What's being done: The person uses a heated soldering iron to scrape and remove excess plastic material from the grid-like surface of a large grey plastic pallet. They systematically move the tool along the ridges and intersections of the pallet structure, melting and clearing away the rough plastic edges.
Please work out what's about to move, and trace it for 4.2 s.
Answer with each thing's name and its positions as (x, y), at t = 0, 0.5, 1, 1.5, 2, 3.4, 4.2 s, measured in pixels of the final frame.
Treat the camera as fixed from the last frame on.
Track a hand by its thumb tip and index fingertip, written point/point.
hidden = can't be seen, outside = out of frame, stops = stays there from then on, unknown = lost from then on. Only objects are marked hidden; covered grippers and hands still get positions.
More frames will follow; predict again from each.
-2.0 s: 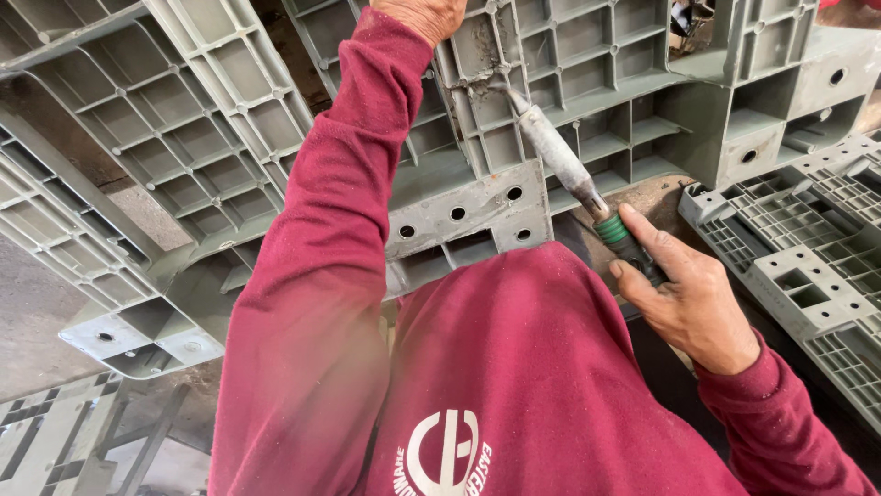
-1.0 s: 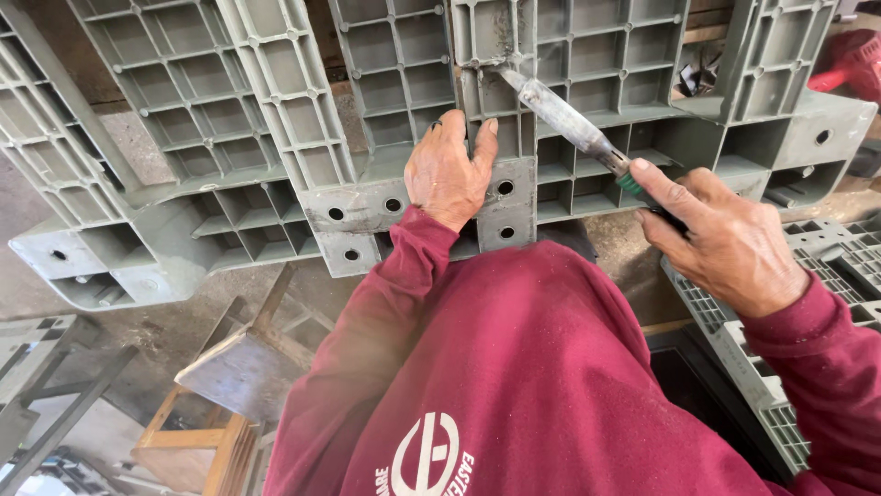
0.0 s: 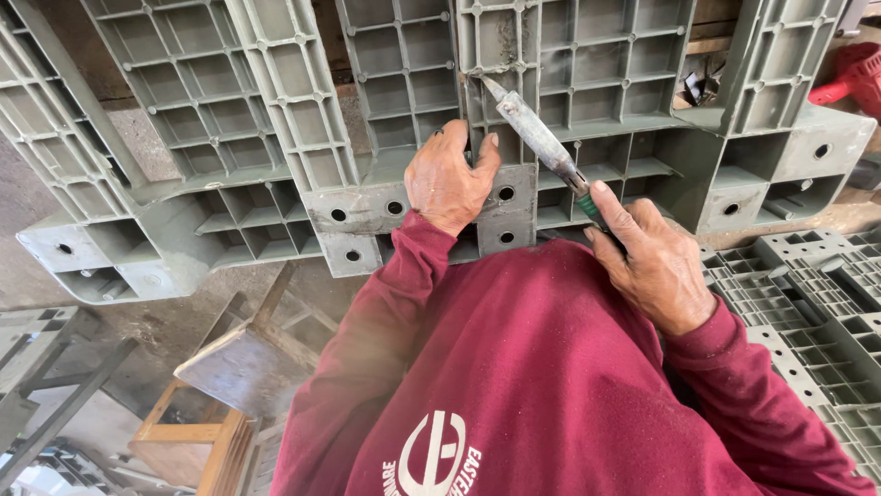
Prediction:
soldering iron with green and black handle: (575, 180) (580, 186) (594, 161) (610, 148) (630, 132) (578, 184) (542, 166)
left hand: (493, 138)/(463, 152) (496, 147)/(467, 144) (498, 149)/(472, 139) (495, 148)/(470, 145) (493, 146)/(467, 142) (465, 111)/(460, 131) (495, 189)/(494, 180)
right hand: (590, 238)/(596, 181) (609, 230)/(602, 182) (636, 203)/(622, 150) (660, 171)/(641, 132) (692, 145)/(673, 119) (571, 248)/(601, 198) (543, 250)/(575, 179)

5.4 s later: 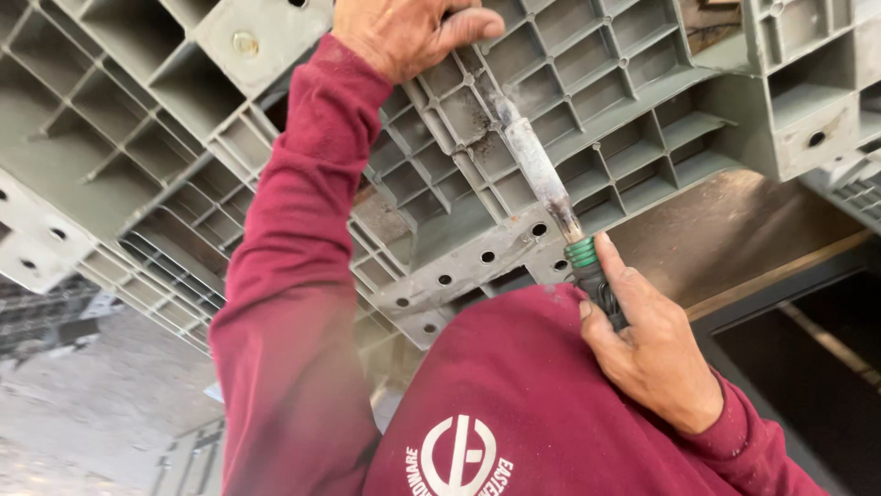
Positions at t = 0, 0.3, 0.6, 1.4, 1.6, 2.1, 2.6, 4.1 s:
soldering iron with green and black handle: (570, 229) (552, 236) (559, 226) (596, 223) (639, 219) (663, 161) (667, 143) (628, 143)
right hand: (587, 310)/(603, 235) (555, 315)/(586, 237) (569, 310)/(596, 229) (616, 305)/(636, 228) (683, 293)/(677, 217) (661, 267)/(652, 208) (665, 265)/(658, 213) (772, 203)/(712, 191)

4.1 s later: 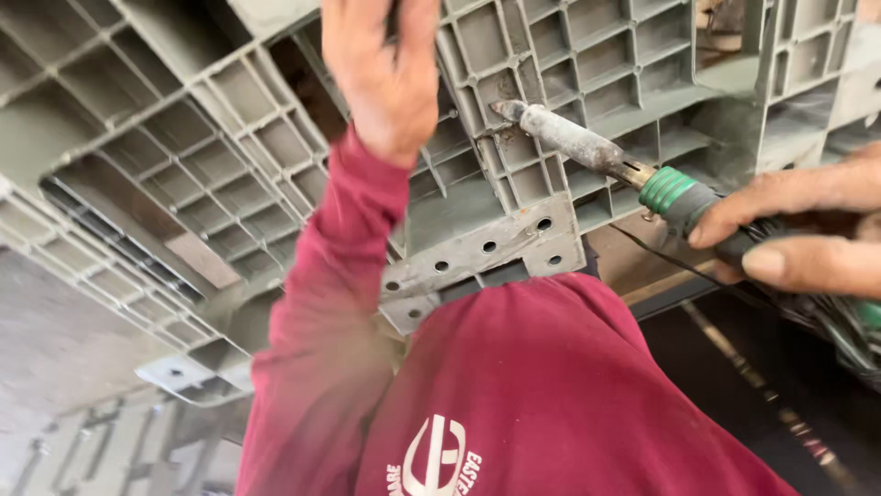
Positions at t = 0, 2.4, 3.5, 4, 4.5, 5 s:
soldering iron with green and black handle: (636, 174) outside outside outside outside outside
right hand: (760, 253)/(707, 233) outside outside outside outside outside

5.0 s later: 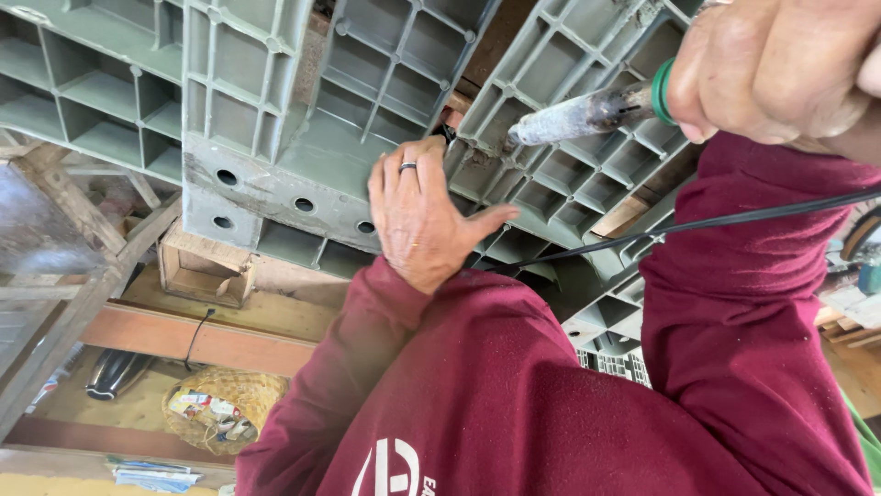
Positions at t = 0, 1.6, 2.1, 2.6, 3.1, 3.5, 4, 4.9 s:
soldering iron with green and black handle: (636, 102) (663, 67) (639, 193) (606, 364) (484, 338) (459, 291) (472, 278) (359, 270)
left hand: (513, 208)/(437, 148) (513, 192)/(438, 152) (515, 188)/(440, 144) (480, 231)/(452, 196) (469, 414)/(493, 403) (451, 410)/(460, 352) (435, 374)/(436, 321) (271, 21)/outside
right hand: outside/(853, 121) (879, 25)/(867, 18) unknown

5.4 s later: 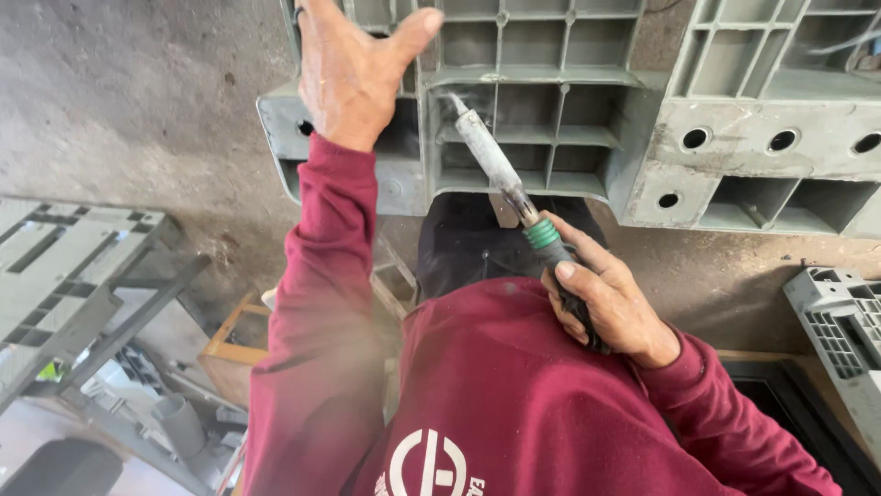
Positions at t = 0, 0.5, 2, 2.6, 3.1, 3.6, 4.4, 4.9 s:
left hand: (427, 31)/outside (421, 33)/outside (422, 173)/(397, 57) (416, 145)/(366, 48) (428, 5)/outside (423, 8)/outside (421, 12)/outside (420, 9)/outside
right hand: (563, 268)/(542, 217) (557, 256)/(535, 207) (558, 258)/(533, 213) (559, 257)/(532, 212) (560, 259)/(533, 210) (562, 260)/(535, 213) (559, 256)/(527, 211) (554, 256)/(523, 212)

